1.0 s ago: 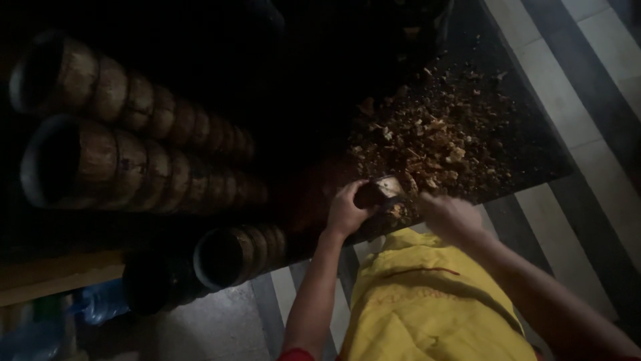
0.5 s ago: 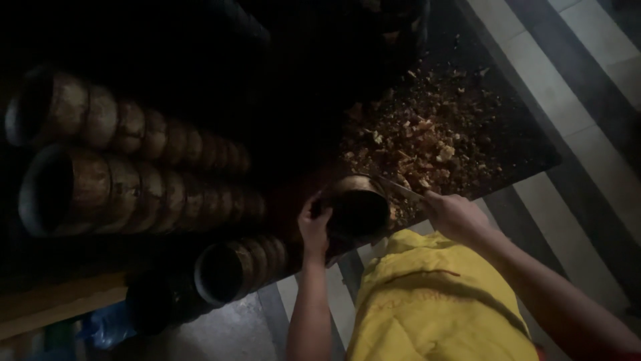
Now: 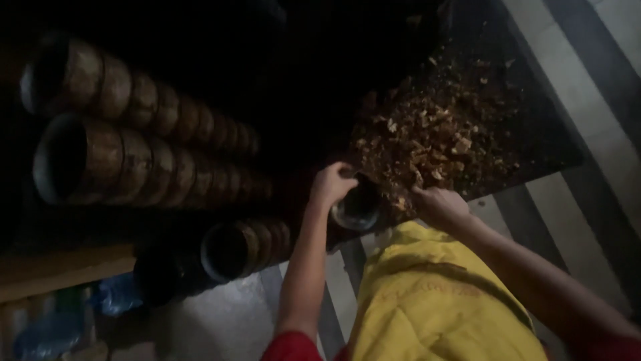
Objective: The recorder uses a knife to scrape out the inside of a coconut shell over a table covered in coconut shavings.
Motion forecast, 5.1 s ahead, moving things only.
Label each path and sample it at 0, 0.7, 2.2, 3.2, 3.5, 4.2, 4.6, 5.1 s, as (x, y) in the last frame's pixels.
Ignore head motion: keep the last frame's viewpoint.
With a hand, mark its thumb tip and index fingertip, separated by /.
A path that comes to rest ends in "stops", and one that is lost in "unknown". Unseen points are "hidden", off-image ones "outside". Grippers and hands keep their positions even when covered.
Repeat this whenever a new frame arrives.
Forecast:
round dark brown shell bowl: (356, 203) (367, 180) (375, 166) (368, 190) (368, 174) (373, 162) (366, 182) (371, 181)
knife with a broad steel blade: (399, 189) (394, 173) (399, 183) (390, 182) (393, 171) (408, 142) (395, 188) (390, 204)
left hand: (352, 179)/(343, 164) (362, 169)/(353, 149) (362, 161)/(365, 143) (359, 174)/(351, 158) (354, 173)/(355, 154) (358, 172)/(367, 155) (359, 173)/(350, 154) (356, 187)/(357, 164)
right hand: (416, 202)/(419, 200) (405, 184)/(406, 181) (399, 217)/(405, 221) (406, 189)/(407, 186) (401, 199)/(400, 195) (409, 159)/(402, 163) (410, 195)/(409, 187) (405, 199)/(409, 192)

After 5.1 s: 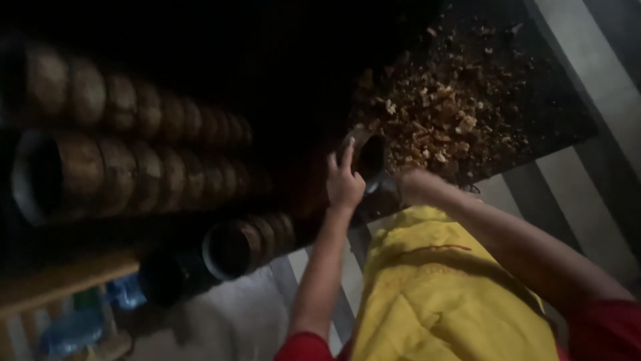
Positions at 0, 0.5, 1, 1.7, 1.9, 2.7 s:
round dark brown shell bowl: (366, 160) (357, 156) (359, 140) (322, 166) (264, 221) (294, 201)
knife with a broad steel blade: (388, 183) (392, 149) (433, 111) (452, 127) (419, 132) (307, 148)
left hand: (351, 168)/(350, 144) (350, 162)/(337, 153) (360, 160)/(344, 161) (280, 194)/(271, 189) (239, 244)/(244, 245) (275, 240)/(280, 230)
right hand: (403, 177)/(407, 168) (400, 189)/(408, 191) (418, 139)/(411, 142) (462, 154)/(460, 161) unknown

